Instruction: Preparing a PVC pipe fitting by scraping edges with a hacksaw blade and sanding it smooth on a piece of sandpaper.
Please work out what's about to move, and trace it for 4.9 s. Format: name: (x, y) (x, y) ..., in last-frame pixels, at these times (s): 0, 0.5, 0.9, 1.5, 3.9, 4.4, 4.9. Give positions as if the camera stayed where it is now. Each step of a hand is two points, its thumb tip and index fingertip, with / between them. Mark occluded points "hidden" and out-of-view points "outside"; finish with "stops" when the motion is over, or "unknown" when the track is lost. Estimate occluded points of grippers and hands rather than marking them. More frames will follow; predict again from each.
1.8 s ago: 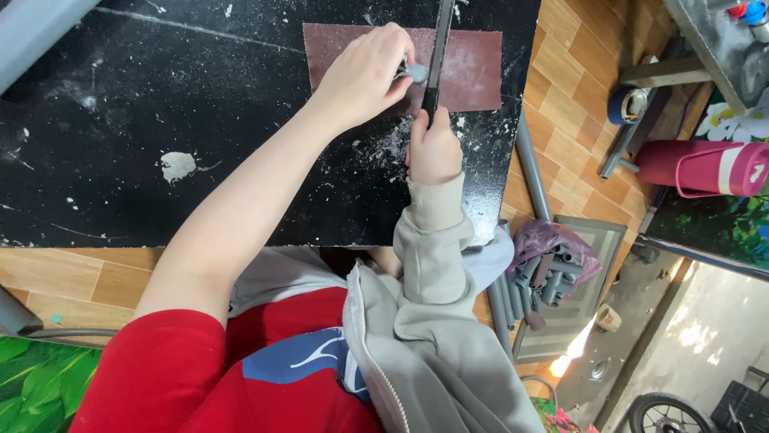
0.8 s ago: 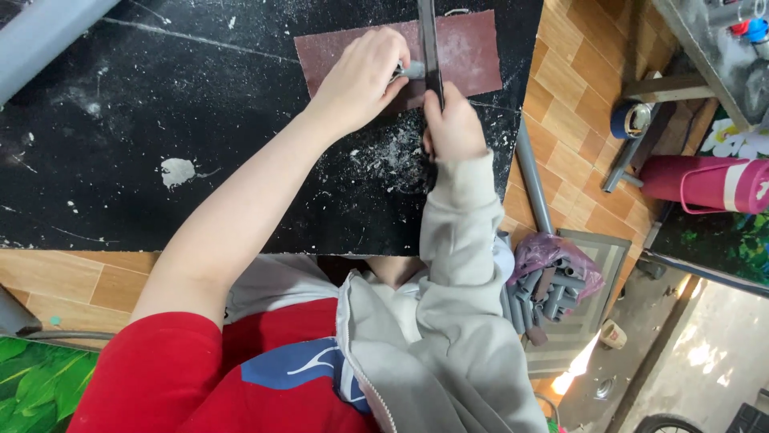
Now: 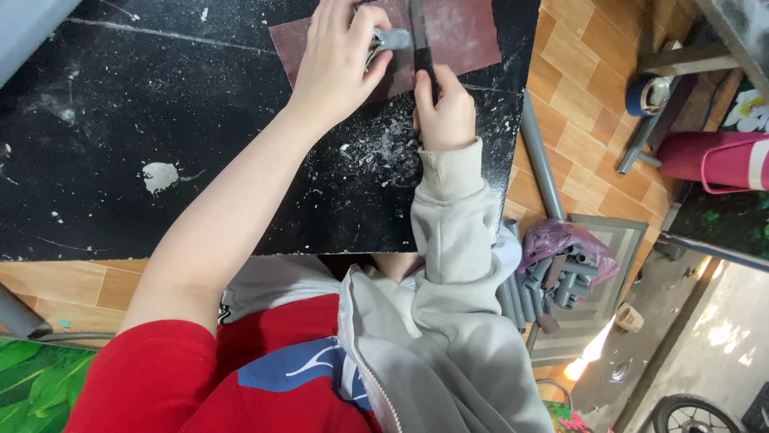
small gray PVC piece with split end: (389, 40) (393, 40) (392, 38) (390, 38) (359, 31) stops
hacksaw blade with black handle: (421, 42) (419, 47) (418, 50) (416, 47) (354, 78) (341, 105) (442, 61)
left hand: (387, 48)/(378, 27) (386, 48)/(377, 30) (384, 45)/(377, 28) (384, 44)/(374, 27) outside outside (280, 161)/(386, 25)
right hand: (422, 76)/(411, 81) (422, 76)/(417, 91) (417, 78)/(416, 85) (414, 85)/(410, 105) (388, 165)/(388, 147) (387, 174)/(392, 148) (434, 150)/(432, 129)

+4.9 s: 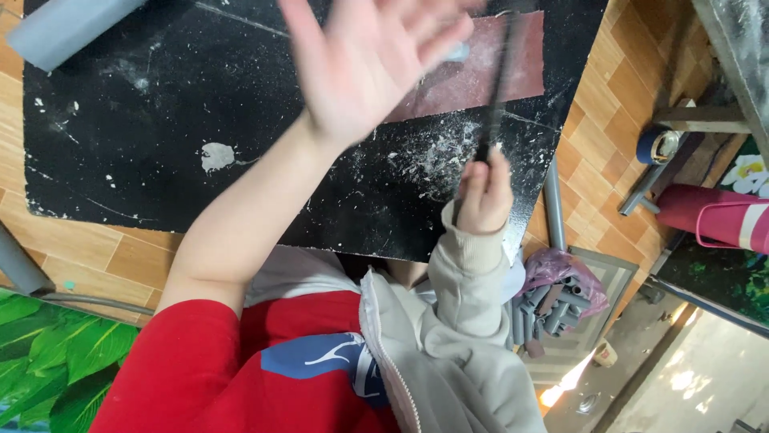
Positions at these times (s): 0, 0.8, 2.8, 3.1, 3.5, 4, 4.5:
hacksaw blade with black handle: (497, 87) (382, 96) (498, 97) (518, 83) (500, 84) (518, 88) (518, 88)
left hand: (391, 168)/(505, 61) (440, 161)/(544, 84) unknown
right hand: (475, 169)/(475, 148) (458, 178)/(463, 158) (476, 163)/(468, 157) (492, 118)/(507, 103) (491, 124)/(508, 109) (502, 135)/(490, 127) (556, 131)/(530, 83)

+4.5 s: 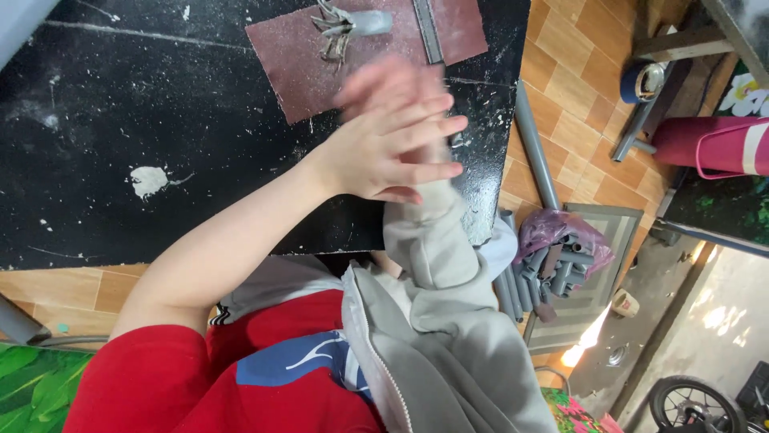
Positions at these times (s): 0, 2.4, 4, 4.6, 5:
hacksaw blade with black handle: (429, 36) (429, 36) (429, 36) (438, 28) (412, 29)
right hand: (506, 86)/(468, 39) (441, 102)/(455, 85) (527, 138)/(552, 129) (439, 79)/(448, 60) (414, 77)/(419, 50)

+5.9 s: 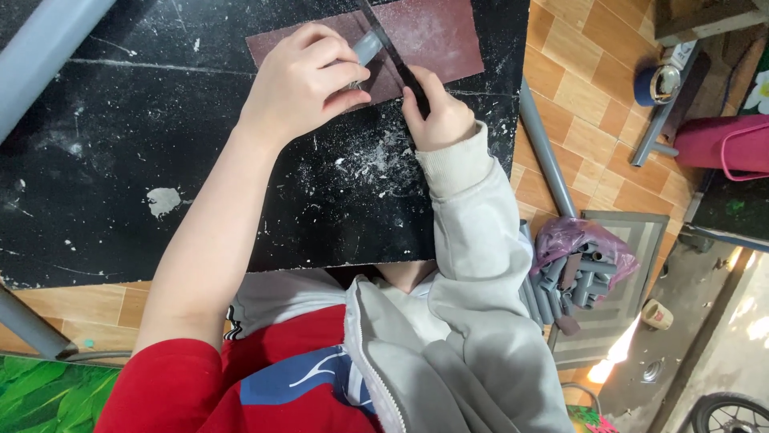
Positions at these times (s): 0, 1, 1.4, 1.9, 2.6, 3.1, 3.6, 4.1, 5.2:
small gray PVC piece with split end: (363, 52) (365, 46) (363, 53) (365, 52) (357, 55) (347, 63) (344, 69) (340, 75) (348, 72)
hacksaw blade with black handle: (389, 48) (395, 50) (384, 43) (388, 40) (382, 44) (380, 53) (373, 78) (374, 91) (373, 86)
reddish-brown sandpaper sheet: (370, 60) (370, 60) (370, 60) (370, 60) (365, 60) (354, 66) stops
left hand: (370, 91)/(363, 73) (370, 95)/(363, 71) (368, 97)/(367, 75) (368, 99)/(367, 78) (355, 80)/(359, 70) (341, 73)/(339, 60) (342, 74)/(337, 67) (349, 78)/(344, 70) (350, 76)/(341, 71)
right hand: (409, 90)/(408, 71) (417, 87)/(413, 70) (427, 96)/(425, 80) (427, 98)/(424, 82) (420, 102)/(423, 90) (412, 117)/(419, 90) (406, 159)/(417, 145) (394, 183)/(402, 167) (387, 175)/(395, 162)

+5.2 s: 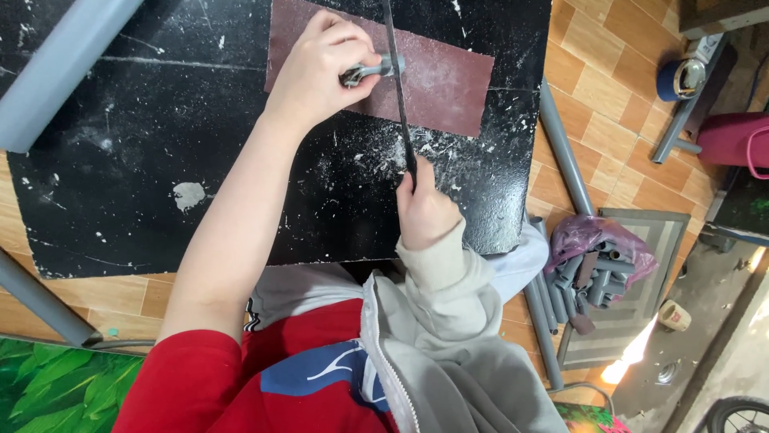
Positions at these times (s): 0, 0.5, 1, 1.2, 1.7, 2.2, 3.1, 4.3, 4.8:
hacksaw blade with black handle: (398, 84) (396, 72) (394, 70) (395, 71) (396, 64) (395, 64) (392, 63) (392, 55) (398, 91)
right hand: (408, 172)/(416, 160) (405, 160)/(414, 148) (402, 167)/(413, 156) (403, 167)/(412, 157) (402, 156)/(411, 144) (397, 160)/(409, 150) (397, 159)/(408, 155) (396, 141)/(409, 140) (408, 203)/(420, 199)

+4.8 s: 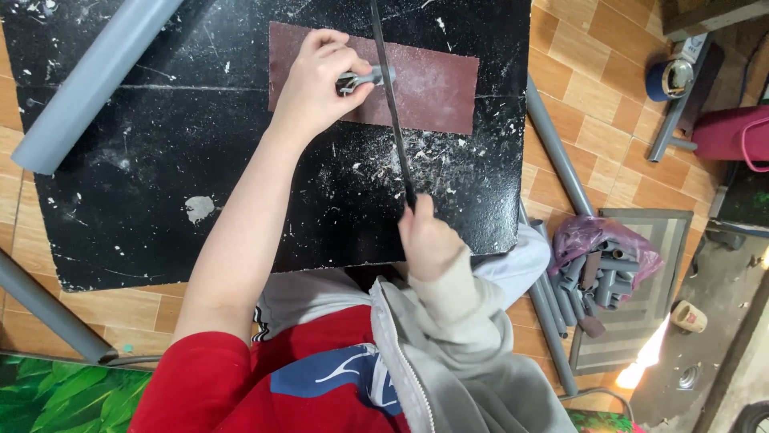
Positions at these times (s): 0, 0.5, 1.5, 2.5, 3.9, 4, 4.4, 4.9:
small gray PVC piece with split end: (368, 78) (369, 80) (368, 78) (369, 77) (358, 52) stops
hacksaw blade with black handle: (392, 102) (383, 56) (385, 77) (394, 103) (417, 58) (412, 59) (388, 62) (387, 64)
left hand: (368, 86)/(359, 79) (371, 90)/(361, 83) (368, 85)/(358, 79) (369, 86)/(358, 78) (360, 61)/(354, 51) stops
right hand: (406, 207)/(418, 203) (391, 127)/(404, 127) (399, 165)/(413, 162) (415, 203)/(425, 201) (423, 88)/(427, 75) (421, 90)/(425, 78) (405, 97)/(411, 79) (401, 99)/(406, 84)

